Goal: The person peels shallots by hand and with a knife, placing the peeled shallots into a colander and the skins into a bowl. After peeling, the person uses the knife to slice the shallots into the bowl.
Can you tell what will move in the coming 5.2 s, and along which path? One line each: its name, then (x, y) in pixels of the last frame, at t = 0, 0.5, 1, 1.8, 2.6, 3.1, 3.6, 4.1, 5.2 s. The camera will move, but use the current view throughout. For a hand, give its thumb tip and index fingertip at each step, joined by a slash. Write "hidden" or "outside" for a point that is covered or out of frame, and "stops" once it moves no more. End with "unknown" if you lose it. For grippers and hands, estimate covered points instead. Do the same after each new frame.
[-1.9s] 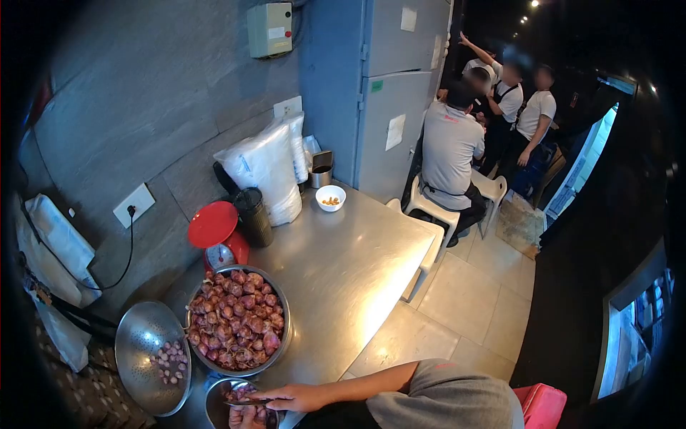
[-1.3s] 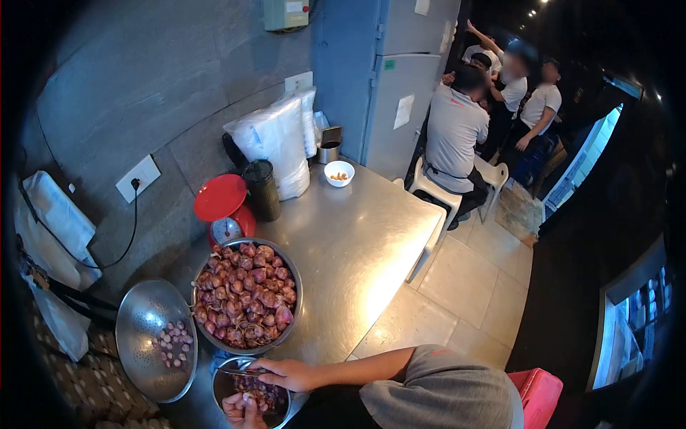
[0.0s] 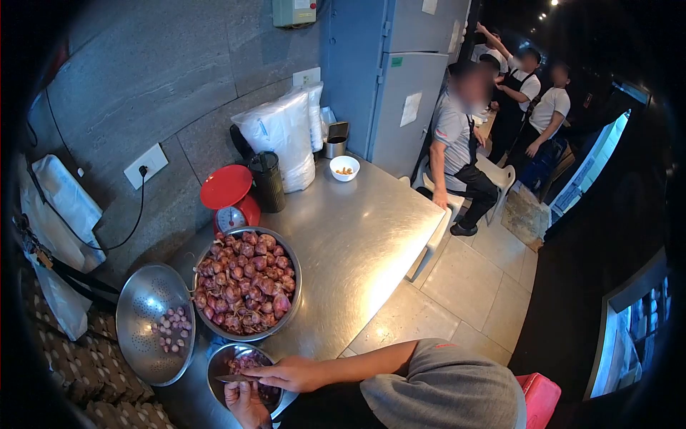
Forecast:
small kitchen knife: (242, 378) (241, 382) (240, 384) (241, 386) (240, 362) (233, 386) (239, 373) (238, 377) (241, 356)
right hand: (266, 385)/(246, 370) (264, 389)/(245, 376) (261, 390)/(244, 380) (261, 392)/(244, 381) (260, 373)/(244, 359) (255, 388)/(235, 374) (256, 375)/(246, 374) (257, 382)/(241, 374) (257, 364)/(244, 354)

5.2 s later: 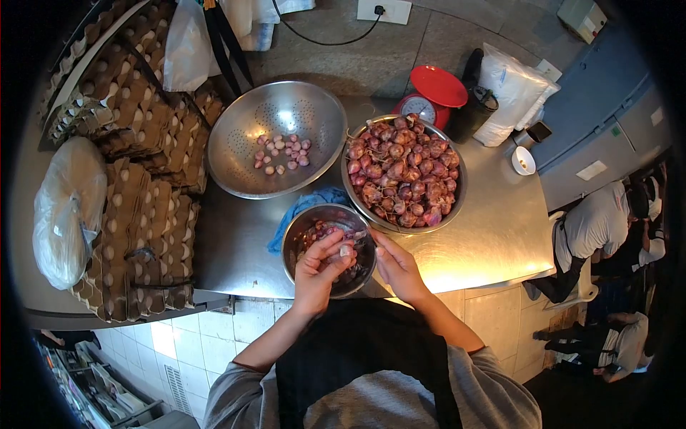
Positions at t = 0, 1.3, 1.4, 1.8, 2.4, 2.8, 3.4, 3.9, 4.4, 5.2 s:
small kitchen knife: (366, 231) (371, 247) (372, 247) (370, 236) (349, 254) (351, 245) (361, 244) (357, 238) (345, 255) (342, 251)
small shallot: hidden hidden (373, 172) (355, 230) (338, 257) (345, 255) (344, 256) (342, 249) (336, 248) (332, 255)
left hand: (347, 259)/(342, 234) (376, 182)/(377, 164) (372, 181)/(373, 162) (348, 227)/(357, 208) (344, 260)/(342, 244) (354, 266)/(345, 249) (342, 258)/(343, 244) (333, 249)/(335, 234) (329, 244)/(332, 231) (333, 252)/(328, 242)
right hand: (377, 251)/(368, 231) (384, 266)/(371, 250) (385, 266)/(372, 250) (380, 263)/(378, 231) (360, 274)/(358, 244) (361, 259)/(354, 253) (372, 253)/(363, 251) (372, 259)/(360, 240) (363, 279)/(356, 253) (355, 273)/(354, 248)

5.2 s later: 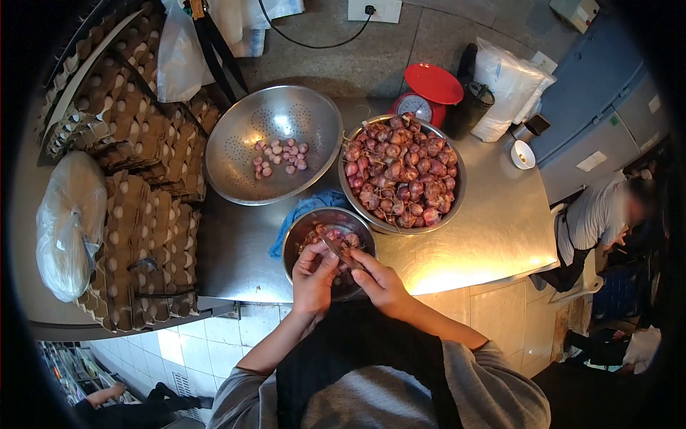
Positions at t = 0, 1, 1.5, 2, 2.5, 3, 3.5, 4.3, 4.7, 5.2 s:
small kitchen knife: (341, 254) (359, 225) (341, 236) (344, 238) (345, 241) (341, 251) (347, 243) (362, 242) (348, 257) (349, 254)
small shallot: (331, 258) (339, 252) (332, 245) (342, 249) (338, 249) (334, 254) (339, 254) (341, 259) (340, 262) (345, 259)
right hand: (355, 276)/(353, 251) (366, 241)/(364, 241) (360, 269)/(350, 242) (364, 262)/(353, 245) (365, 266)/(355, 245) (362, 271)/(354, 247) (369, 267)/(357, 242) (372, 261)/(362, 238) (365, 275)/(354, 251) (367, 273)/(355, 249)

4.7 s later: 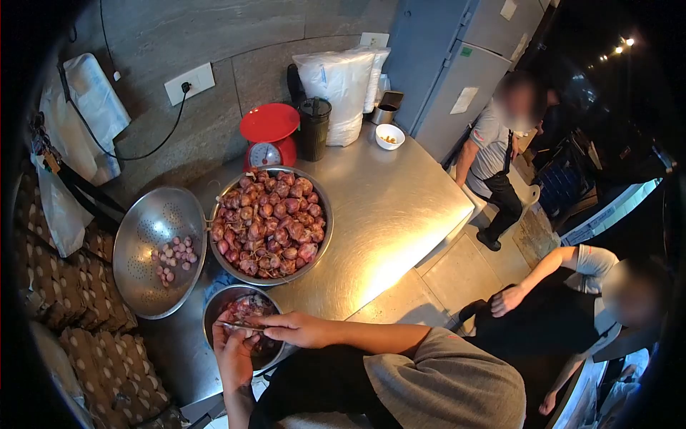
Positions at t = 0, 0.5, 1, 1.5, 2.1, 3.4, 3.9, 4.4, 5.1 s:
small kitchen knife: (248, 327) (245, 325) (244, 323) (246, 319) (242, 306) (246, 311) (237, 331) (248, 306) (243, 318)
left hand: (240, 331)/(229, 314) (243, 328)/(231, 315) (242, 329)/(236, 320) (240, 330)/(235, 320) (234, 332)/(225, 315) (230, 334)/(228, 325) (232, 333)/(230, 323) (236, 335)/(233, 327) (241, 336)/(235, 330)
right hand: (269, 335)/(251, 319) (267, 334)/(249, 318) (268, 333)/(249, 316) (268, 327)/(251, 317) (264, 317)/(250, 305) (267, 324)/(252, 304) (262, 338)/(245, 322) (266, 318)/(251, 303) (265, 329)/(250, 318)

